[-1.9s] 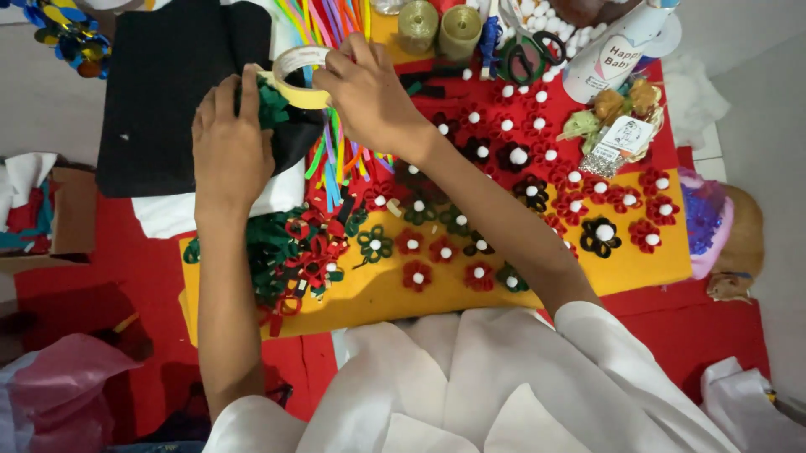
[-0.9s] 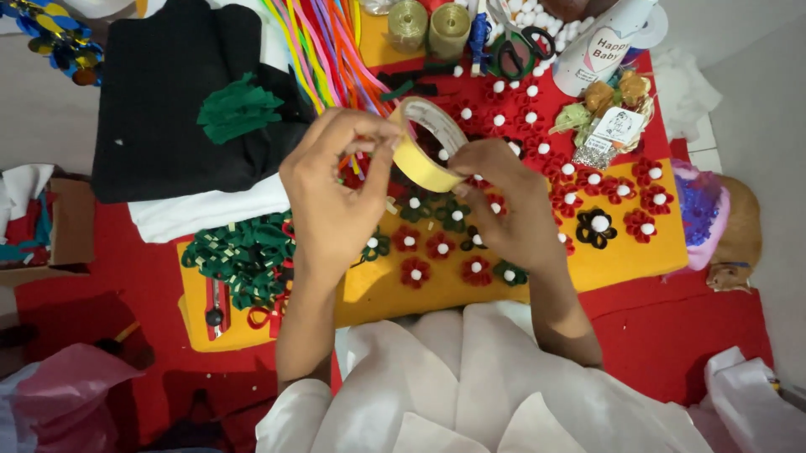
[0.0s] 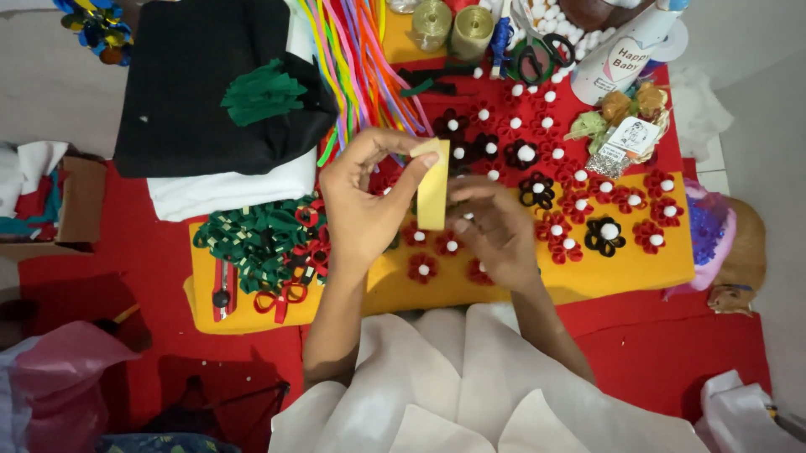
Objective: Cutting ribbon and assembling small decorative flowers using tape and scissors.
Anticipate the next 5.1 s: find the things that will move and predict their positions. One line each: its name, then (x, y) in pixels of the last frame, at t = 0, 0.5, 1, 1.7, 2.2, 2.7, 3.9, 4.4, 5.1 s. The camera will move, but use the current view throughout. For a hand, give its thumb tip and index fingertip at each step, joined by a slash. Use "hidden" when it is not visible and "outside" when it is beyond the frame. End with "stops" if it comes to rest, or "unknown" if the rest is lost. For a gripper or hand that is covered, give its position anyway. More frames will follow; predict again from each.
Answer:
yellow masking tape roll: (432, 186) (440, 223) (455, 212) (467, 200) (437, 255) (428, 226) (422, 228) (405, 155) (389, 90)
black-handled scissors: (535, 43) (535, 43) (535, 43) (535, 43) (535, 43) (536, 47) (482, 184) (459, 85) (421, 74)
left hand: (432, 157)/(420, 148) (458, 169)/(447, 163) (481, 223)/(467, 240) (484, 230)/(451, 153) (452, 197)/(462, 191) (437, 169)/(440, 165) (435, 147)/(448, 145) unknown
right hand: (452, 218)/(452, 194) (446, 201)/(452, 171) (473, 172)/(481, 172) (494, 182)/(502, 181) (553, 49)/(542, 50) (528, 59)/(574, 41) (488, 211)/(494, 162) (460, 113)/(481, 70) (423, 87)/(441, 87)

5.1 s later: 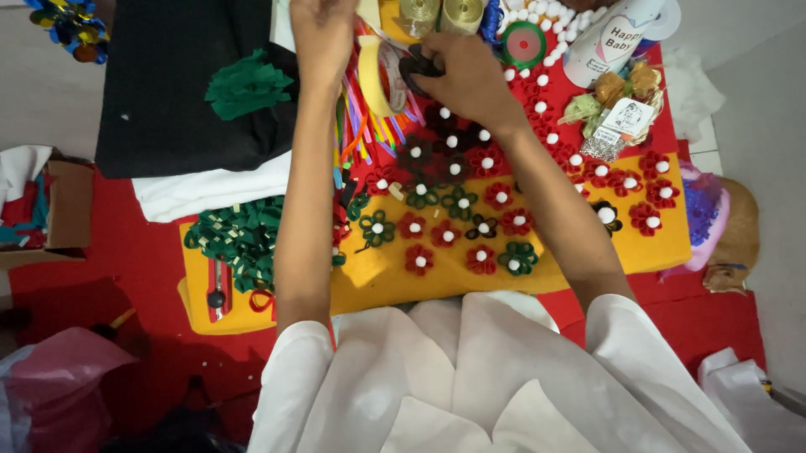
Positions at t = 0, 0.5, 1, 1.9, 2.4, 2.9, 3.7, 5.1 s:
black-handled scissors: (413, 60) (419, 68) (553, 127) (554, 173) (514, 186) (468, 220) (469, 216) (480, 234)
strip of yellow masking tape: hidden (358, 21) (438, 116) (454, 132) (456, 133) (456, 134) (452, 140) (473, 161)
left hand: outside outside/(340, 23) (434, 101)/(443, 77) (438, 147)/(451, 96) (457, 158)/(448, 91) (457, 158)/(446, 92) (457, 162)/(452, 108) (478, 188)/(478, 135)
right hand: (415, 73)/(434, 73) (415, 92)/(433, 85) (479, 149)/(490, 119) (466, 157)/(503, 154) (481, 217)/(496, 193) (445, 263)/(458, 217) (433, 242)/(465, 234) (452, 268)/(466, 239)

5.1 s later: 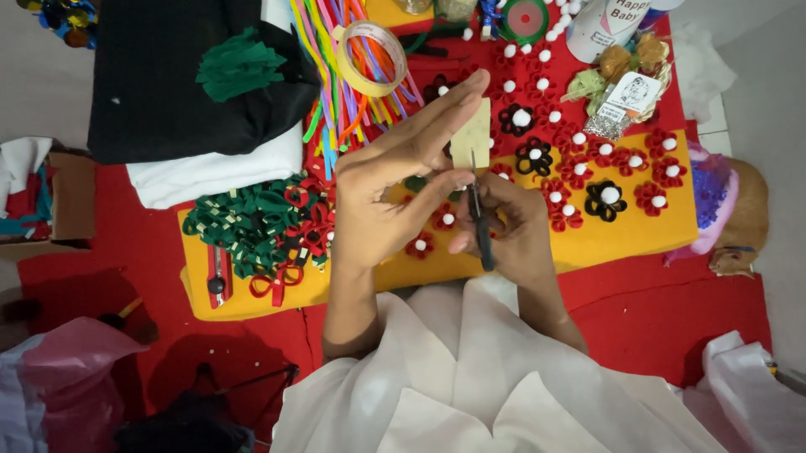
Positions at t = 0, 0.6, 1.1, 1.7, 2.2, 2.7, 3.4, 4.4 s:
black-handled scissors: (479, 211) (485, 202) (489, 196) (487, 195) (478, 195) (476, 195) (475, 197) (453, 216)
strip of yellow masking tape: (470, 133) (475, 145) (482, 153) (475, 165) (456, 179) (412, 145) (416, 137) (378, 120)
strip of yellow masking tape: hidden hidden hidden (495, 144) (481, 142) (471, 143) (468, 144) (420, 139)
left hand: (475, 162)/(475, 104) (480, 167)/(488, 114) (489, 176)/(499, 119) (481, 185)/(492, 133) (463, 202)/(478, 150) (408, 145)/(442, 149) (404, 144)/(427, 111) (409, 140)/(371, 90)
right hand: (451, 248)/(466, 219) (454, 238)/(474, 218) (456, 225)/(498, 222) (453, 227)/(480, 222) (445, 226)/(473, 223) (441, 224)/(472, 224) (440, 226)/(474, 226) (433, 245)/(485, 229)

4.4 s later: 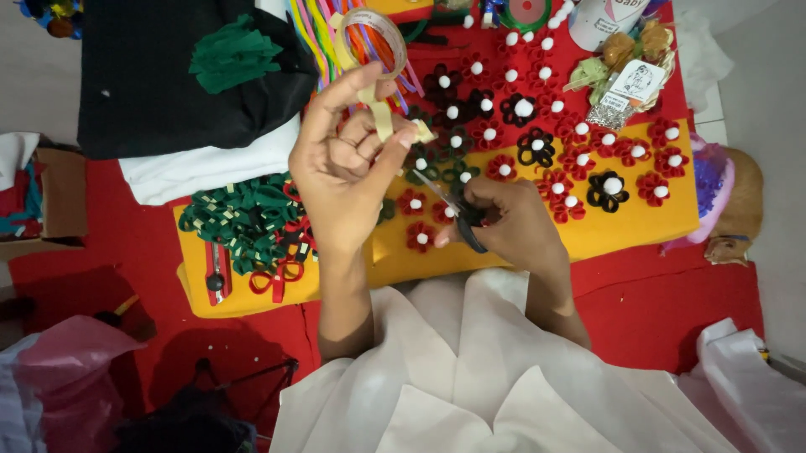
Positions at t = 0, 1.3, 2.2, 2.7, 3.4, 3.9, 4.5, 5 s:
black-handled scissors: (453, 209) (535, 146) (541, 146) (508, 177) (522, 171) (517, 179) (523, 193) (516, 173)
strip of yellow masking tape: (378, 111) (388, 153) (402, 156) (410, 158) (421, 169) (436, 192) (423, 165) (423, 158)
strip of yellow masking tape: (422, 131) (443, 164) (478, 164) (445, 150) (455, 168) (468, 206) (455, 163) (451, 162)
left hand: (410, 131)/(370, 79) (409, 148)/(415, 119) (465, 159)/(473, 154) (436, 149)/(443, 152) (448, 162)/(455, 169) (466, 195)/(467, 201) (451, 166)/(457, 159) (446, 166)/(456, 145)
right hand: (433, 239)/(486, 222) (477, 171)/(480, 189) (493, 162)/(478, 173) (473, 217)/(535, 193) (490, 193)/(549, 190) (506, 210)/(511, 217) (508, 223)/(511, 221) (498, 212)/(553, 176)

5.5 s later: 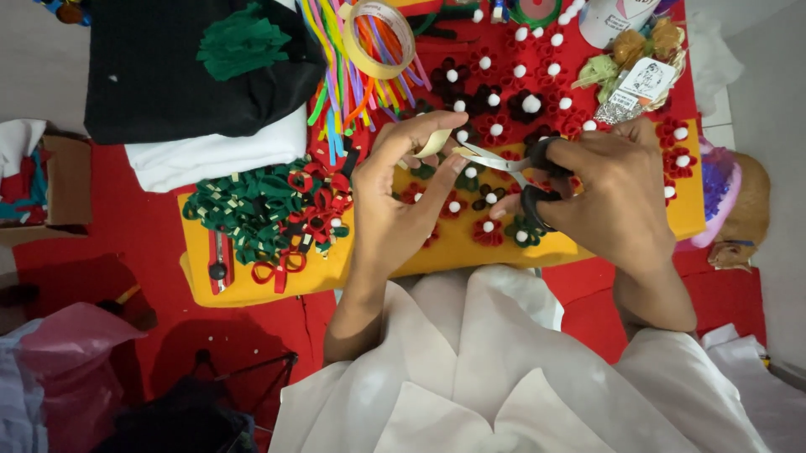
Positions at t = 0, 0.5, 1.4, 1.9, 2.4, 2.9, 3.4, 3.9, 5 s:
black-handled scissors: (519, 170) (527, 170) (534, 192) (527, 196) (530, 174) (531, 184) (552, 184) (539, 177) (512, 185)
strip of yellow masking tape: (433, 142) (447, 146) (469, 171) (455, 156) (447, 129) (427, 137) (413, 123) (399, 129) (381, 137)
strip of yellow masking tape: (462, 152) (470, 160) (490, 193) (475, 179) (470, 163) (465, 188) (480, 188) (470, 164) (469, 156)
left hand: (462, 157)/(459, 120) (468, 160)/(472, 121) (497, 196)/(507, 157) (480, 181)/(486, 136) (476, 168)/(444, 85) (469, 165)/(442, 102) (450, 152)/(421, 84) (478, 169)/(413, 97) (459, 164)/(392, 111)
right hand: (549, 178)/(569, 187) (520, 175)/(551, 186) (528, 226)/(552, 229) (528, 244)/(525, 227) (474, 170)/(496, 170) (475, 179)/(485, 177) (492, 174)/(501, 186) (483, 162)/(496, 162) (501, 193)/(548, 206)

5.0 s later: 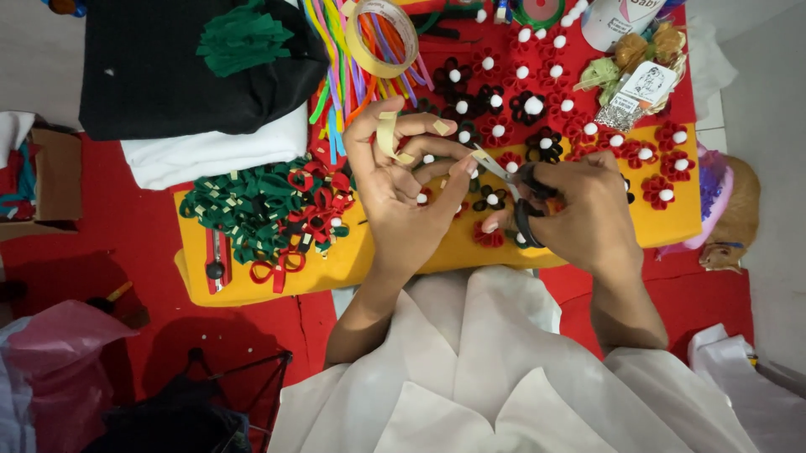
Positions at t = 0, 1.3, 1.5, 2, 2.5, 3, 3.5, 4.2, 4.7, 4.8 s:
black-handled scissors: (515, 185) (517, 194) (515, 197) (516, 209) (527, 181) (516, 189) (521, 188) (505, 205) (514, 189) (512, 188)
strip of yellow masking tape: (388, 136) (436, 149) (437, 148) (429, 142) (396, 130) (403, 141) (404, 144) (393, 139) (401, 146) (405, 149)
strip of yellow masking tape: (477, 156) (492, 186) (497, 195) (494, 191) (479, 164) (485, 166) (483, 182) (467, 185) (470, 166) (472, 167)
left hand: (466, 164)/(401, 110) (492, 185)/(468, 123) (495, 198)/(469, 125) (489, 193)/(456, 123) (473, 168)/(415, 103) (478, 171)/(426, 112) (483, 182)/(430, 121) (471, 184)/(417, 119) (464, 174)/(424, 119) (465, 173)/(431, 122)
right hand: (504, 193)/(551, 207) (535, 223)/(528, 242) (550, 225)/(534, 248) (532, 257)/(504, 237) (490, 225)/(546, 198) (503, 211)/(544, 205) (492, 216)/(549, 206) (496, 241)/(495, 232) (503, 227)/(550, 204) (494, 223)/(550, 207)

